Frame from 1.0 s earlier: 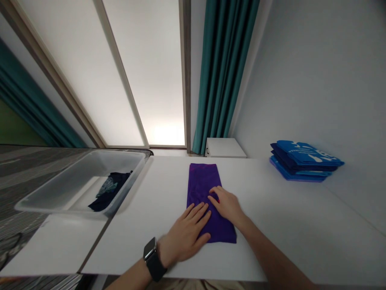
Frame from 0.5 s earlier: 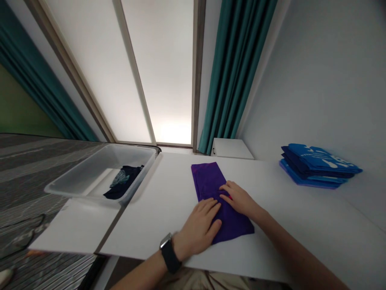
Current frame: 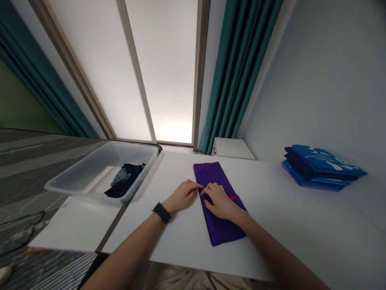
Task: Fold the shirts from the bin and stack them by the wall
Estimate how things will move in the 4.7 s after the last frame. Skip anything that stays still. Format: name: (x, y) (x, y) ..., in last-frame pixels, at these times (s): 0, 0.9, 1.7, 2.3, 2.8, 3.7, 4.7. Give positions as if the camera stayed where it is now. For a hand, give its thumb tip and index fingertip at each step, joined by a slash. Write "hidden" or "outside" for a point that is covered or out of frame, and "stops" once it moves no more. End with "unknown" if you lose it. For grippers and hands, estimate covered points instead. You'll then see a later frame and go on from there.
left hand: (194, 190)/(204, 189) (196, 192)/(204, 194) (204, 191)/(202, 196) (205, 192)/(200, 197) (206, 196)/(203, 197) (201, 189)/(202, 192) (206, 196)/(209, 199)
right hand: (206, 199)/(202, 197) (214, 198)/(209, 195) (228, 190)/(227, 191) (227, 190)/(224, 190) (223, 191)/(226, 193) (230, 189)/(224, 187) (217, 207)/(214, 193)

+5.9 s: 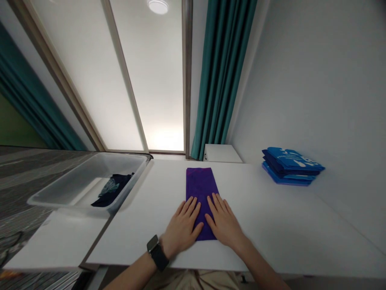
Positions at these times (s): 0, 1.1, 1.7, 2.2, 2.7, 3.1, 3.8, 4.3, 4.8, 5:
purple shirt: (203, 201) (205, 203) (204, 201) (204, 205) (202, 209) (202, 194) (208, 220) stops
left hand: (203, 225)/(204, 205) (203, 242)/(201, 240) (205, 239)/(200, 235) (203, 235)/(204, 236) (174, 229)/(191, 212) (187, 206)/(184, 188) (188, 220)/(192, 214) (192, 190)/(195, 195) (192, 189)/(194, 194) (191, 188)/(194, 190)
right hand: (207, 214)/(207, 197) (213, 239)/(211, 239) (212, 232)/(212, 235) (210, 240)/(210, 240) (211, 239)/(209, 237) (200, 181)/(201, 183) (202, 200)/(202, 202) (205, 196)/(205, 200) (203, 194)/(204, 199) (204, 194)/(202, 197)

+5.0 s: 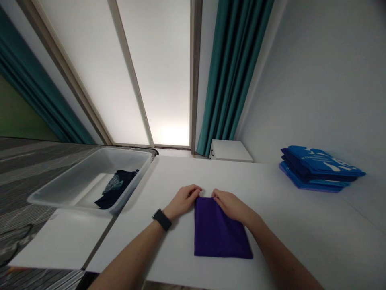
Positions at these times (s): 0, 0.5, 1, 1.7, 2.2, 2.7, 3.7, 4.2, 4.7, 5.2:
purple shirt: (220, 228) (220, 228) (218, 228) (218, 224) (218, 223) (214, 209) (212, 205) stops
left hand: (200, 191)/(204, 193) (204, 196)/(206, 196) (205, 196)/(203, 201) (200, 193)/(202, 196) (198, 193)/(202, 195) (194, 188)/(198, 189) (206, 195)/(209, 186) (212, 204)/(212, 189) (186, 183)/(190, 178) (209, 203)/(215, 194)
right hand: (215, 198)/(212, 201) (212, 197)/(212, 200) (214, 193)/(213, 195) (224, 187)/(222, 188) (201, 226)/(202, 203) (198, 212)/(199, 193) (216, 200)/(216, 186) (216, 199)/(215, 186) (234, 188)/(229, 179) (224, 191)/(217, 185)

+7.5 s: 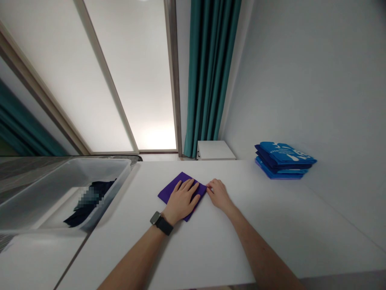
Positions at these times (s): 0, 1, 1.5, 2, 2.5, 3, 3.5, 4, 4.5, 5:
purple shirt: (182, 195) (182, 195) (173, 193) (173, 191) (173, 192) (174, 192) (175, 193) (175, 194) (175, 194) (181, 199)
left hand: (199, 196)/(200, 185) (199, 198)/(200, 190) (188, 199)/(199, 201) (184, 196)/(190, 198) (190, 195)/(194, 200) (193, 192)/(193, 196) (190, 191)/(195, 183) (182, 189)/(185, 179) (164, 188)/(167, 180) (159, 201)/(160, 202)
right hand: (208, 188)/(206, 189) (204, 187)/(201, 189) (203, 195)/(198, 197) (201, 199)/(192, 201) (201, 201)/(193, 204) (203, 201)/(193, 205) (202, 197)/(193, 200) (202, 200)/(192, 202) (202, 200)/(193, 202) (202, 192)/(199, 191)

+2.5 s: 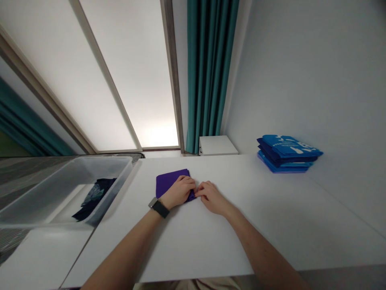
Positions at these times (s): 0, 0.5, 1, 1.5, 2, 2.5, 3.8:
purple shirt: (175, 187) (175, 187) (176, 188) (176, 189) (176, 190) (181, 195) (206, 192)
left hand: (191, 189)/(195, 195) (194, 187)/(193, 191) (190, 186)/(196, 178) (183, 184)/(186, 174) (165, 184)/(168, 176) (161, 196)/(161, 196) (190, 208)/(193, 202)
right hand: (202, 195)/(194, 199) (204, 195)/(194, 200) (203, 191)/(194, 195) (202, 195)/(193, 197) (203, 194)/(194, 197) (203, 186)/(200, 186) (212, 187)/(206, 178)

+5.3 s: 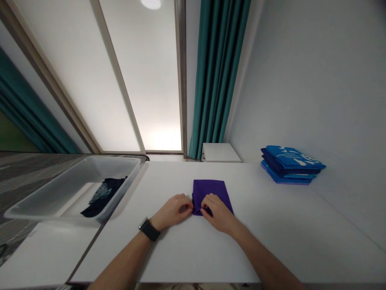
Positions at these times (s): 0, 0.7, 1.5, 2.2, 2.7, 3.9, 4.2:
left hand: (192, 209)/(193, 211) (191, 210)/(193, 214) (188, 199)/(192, 198) (207, 200)/(206, 186) (205, 199)/(205, 186) (209, 179)/(205, 183) (208, 175)/(202, 177)
right hand: (203, 208)/(203, 211) (198, 211)/(199, 211) (215, 194)/(211, 191) (226, 189)/(225, 180) (222, 178)/(222, 182) (211, 179)/(214, 179) (217, 175)/(220, 176)

